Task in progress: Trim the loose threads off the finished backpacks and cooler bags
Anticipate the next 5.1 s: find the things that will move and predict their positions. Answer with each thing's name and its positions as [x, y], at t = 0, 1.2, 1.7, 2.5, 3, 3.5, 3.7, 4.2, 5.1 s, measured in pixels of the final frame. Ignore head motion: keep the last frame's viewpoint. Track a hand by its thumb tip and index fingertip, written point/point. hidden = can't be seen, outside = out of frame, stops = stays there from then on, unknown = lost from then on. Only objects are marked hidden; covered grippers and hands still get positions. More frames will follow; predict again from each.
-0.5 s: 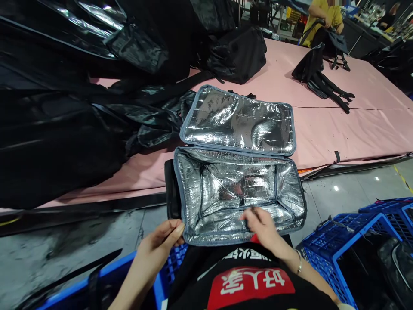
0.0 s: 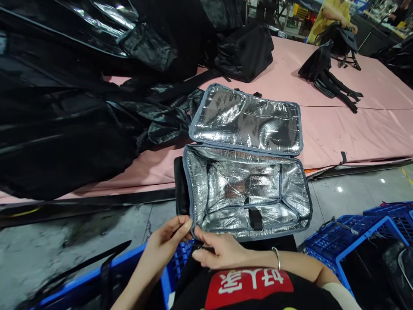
black cooler backpack with foil and grey lining: [245, 172] [247, 172] [246, 172] [257, 170] [256, 169] stops
black thread snips with red ribbon: [199, 245] [205, 237] [199, 241] [238, 230] stops
left hand: [195, 223]/[193, 225] [195, 219]/[192, 228] [194, 218]/[192, 227] [227, 222]/[225, 228] stops
right hand: [194, 259]/[186, 241] [199, 252]/[194, 228] [197, 255]/[190, 231] [238, 238]/[240, 237] stops

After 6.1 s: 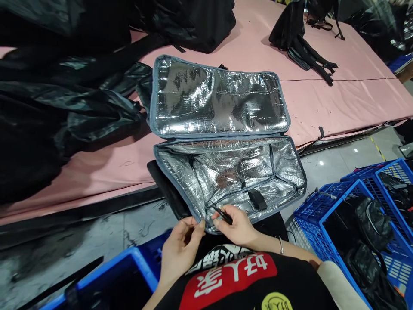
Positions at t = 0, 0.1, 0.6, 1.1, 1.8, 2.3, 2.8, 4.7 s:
black cooler backpack with foil and grey lining: [226, 152] [226, 152] [228, 155] [232, 161] [226, 162] [229, 163] [227, 164] [225, 153]
black thread snips with red ribbon: [223, 214] [223, 214] [225, 214] [228, 213] [267, 154] [250, 144] [247, 137] [273, 134]
left hand: [206, 224]/[199, 228] [207, 224]/[198, 228] [202, 218]/[194, 231] [169, 166]/[159, 178] [160, 180]/[173, 175] [167, 184]/[181, 181] unknown
right hand: [214, 223]/[213, 220] [215, 223]/[212, 220] [217, 220]/[216, 220] [215, 218]/[219, 220] [260, 151]/[256, 151] [259, 145]/[246, 141] [245, 141]/[247, 147] [275, 138]/[267, 133]

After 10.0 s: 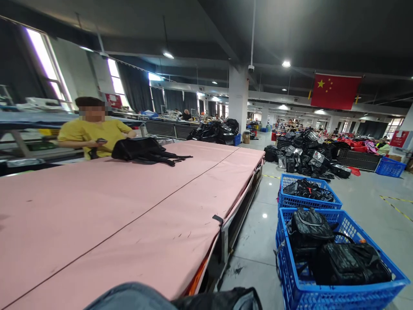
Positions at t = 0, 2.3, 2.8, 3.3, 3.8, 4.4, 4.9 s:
black thread snips with red ribbon: hidden hidden hidden [141, 209] [53, 223] [87, 221] [93, 220]

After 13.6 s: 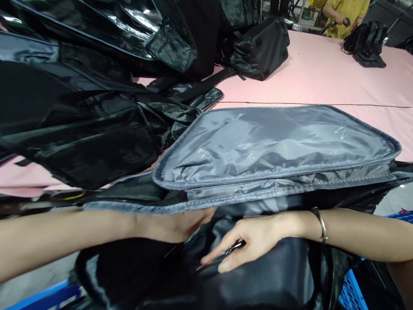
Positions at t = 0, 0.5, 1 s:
black cooler backpack with foil and grey lining: [245, 211] [245, 209] [231, 170]
black thread snips with red ribbon: [223, 255] [227, 246] [258, 177]
right hand: [220, 279]/[201, 266] [221, 268]/[205, 258] [280, 175]/[266, 172]

